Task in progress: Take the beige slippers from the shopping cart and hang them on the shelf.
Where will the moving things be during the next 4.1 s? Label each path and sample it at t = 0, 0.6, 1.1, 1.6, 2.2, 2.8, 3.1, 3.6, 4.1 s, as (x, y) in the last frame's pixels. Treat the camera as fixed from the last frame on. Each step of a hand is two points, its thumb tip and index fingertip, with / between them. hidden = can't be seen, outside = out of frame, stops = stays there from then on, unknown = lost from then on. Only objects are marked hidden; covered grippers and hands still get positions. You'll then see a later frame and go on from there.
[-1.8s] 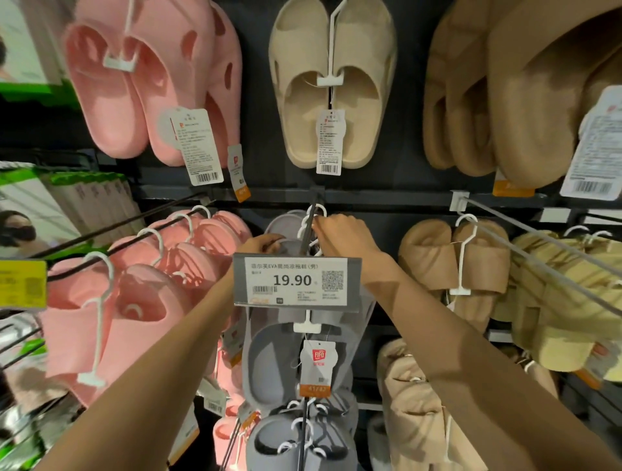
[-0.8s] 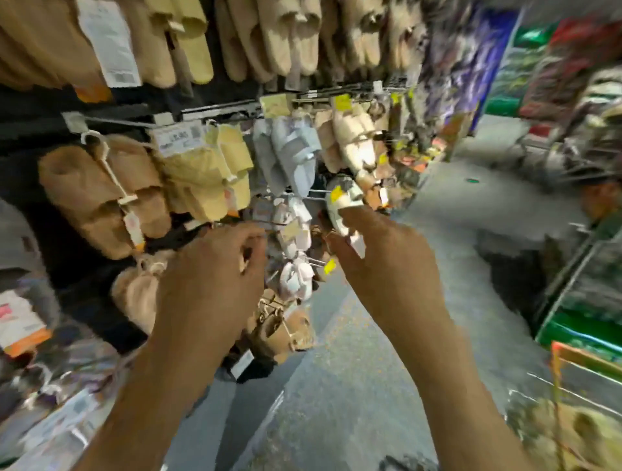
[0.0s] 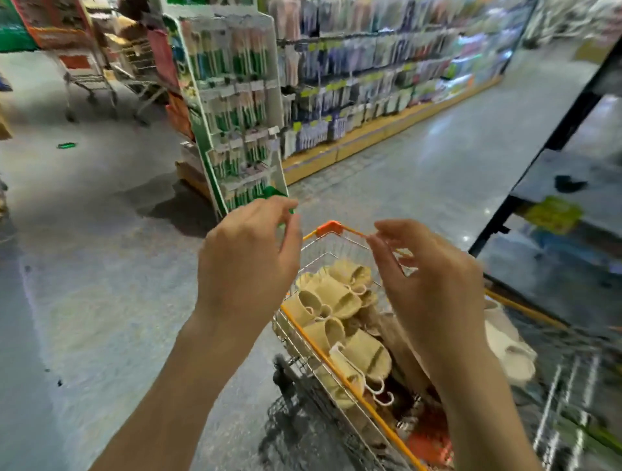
beige slippers: (507, 345) (507, 345) (478, 326) (467, 336) (499, 330) outside hidden hidden hidden
left hand: (294, 217)/(296, 207) (476, 254)/(487, 238) (503, 286)/(503, 283) (494, 318)/(486, 317) (508, 312)/(503, 308) outside unknown
right hand: (372, 235)/(375, 227) (569, 325)/(579, 323) (547, 341)/(549, 354) (533, 355)/(531, 363) (583, 347)/(582, 349) unknown

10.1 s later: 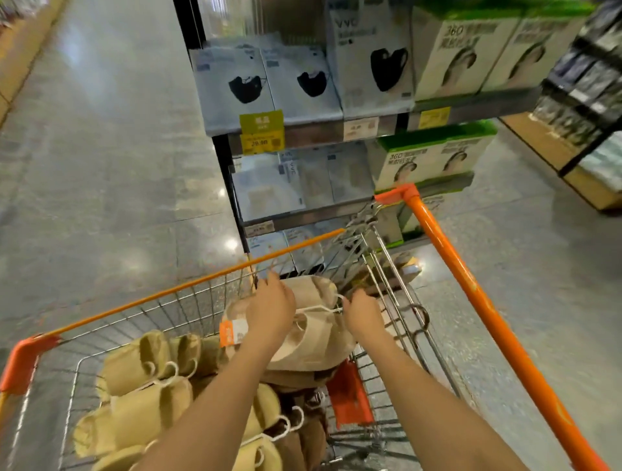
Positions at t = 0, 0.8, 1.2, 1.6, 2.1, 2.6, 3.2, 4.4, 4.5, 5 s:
beige slippers: (296, 328) (290, 330) (298, 320) (376, 300) outside hidden hidden hidden hidden hidden
left hand: (284, 285)/(277, 280) (317, 315)/(288, 295) (300, 310)/(283, 288) (381, 285)/(372, 243) unknown
right hand: (345, 297)/(353, 302) (335, 293)/(336, 296) (345, 280)/(338, 281) (426, 250)/(411, 255) unknown

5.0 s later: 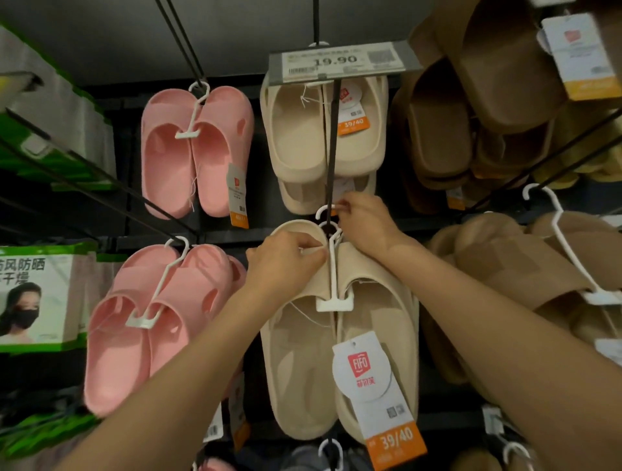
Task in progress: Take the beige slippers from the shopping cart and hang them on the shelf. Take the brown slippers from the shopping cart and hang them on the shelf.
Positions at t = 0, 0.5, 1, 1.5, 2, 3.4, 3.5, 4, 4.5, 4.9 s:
beige slippers: (338, 330) (327, 322) stops
left hand: (324, 241)/(328, 244) (596, 282)/(574, 289) unknown
right hand: (343, 207)/(336, 215) (589, 229)/(592, 228) unknown

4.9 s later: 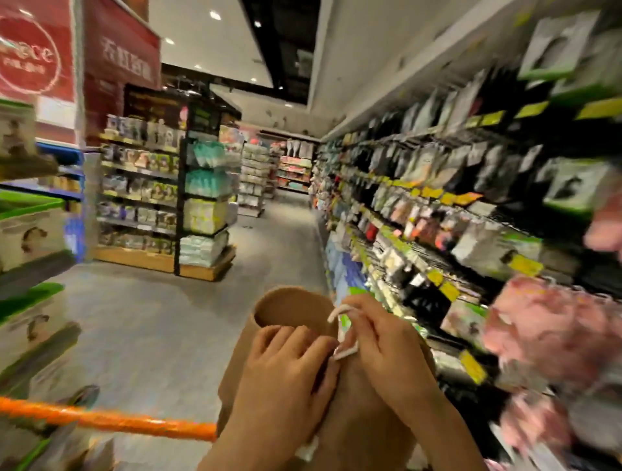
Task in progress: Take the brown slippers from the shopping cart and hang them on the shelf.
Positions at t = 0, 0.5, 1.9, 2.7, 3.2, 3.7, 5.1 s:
brown slippers: (326, 388) (588, 390) outside hidden outside outside outside
left hand: (339, 359)/(335, 357) (607, 387)/(605, 371) outside unknown
right hand: (345, 314)/(328, 313) outside/(615, 326) outside unknown

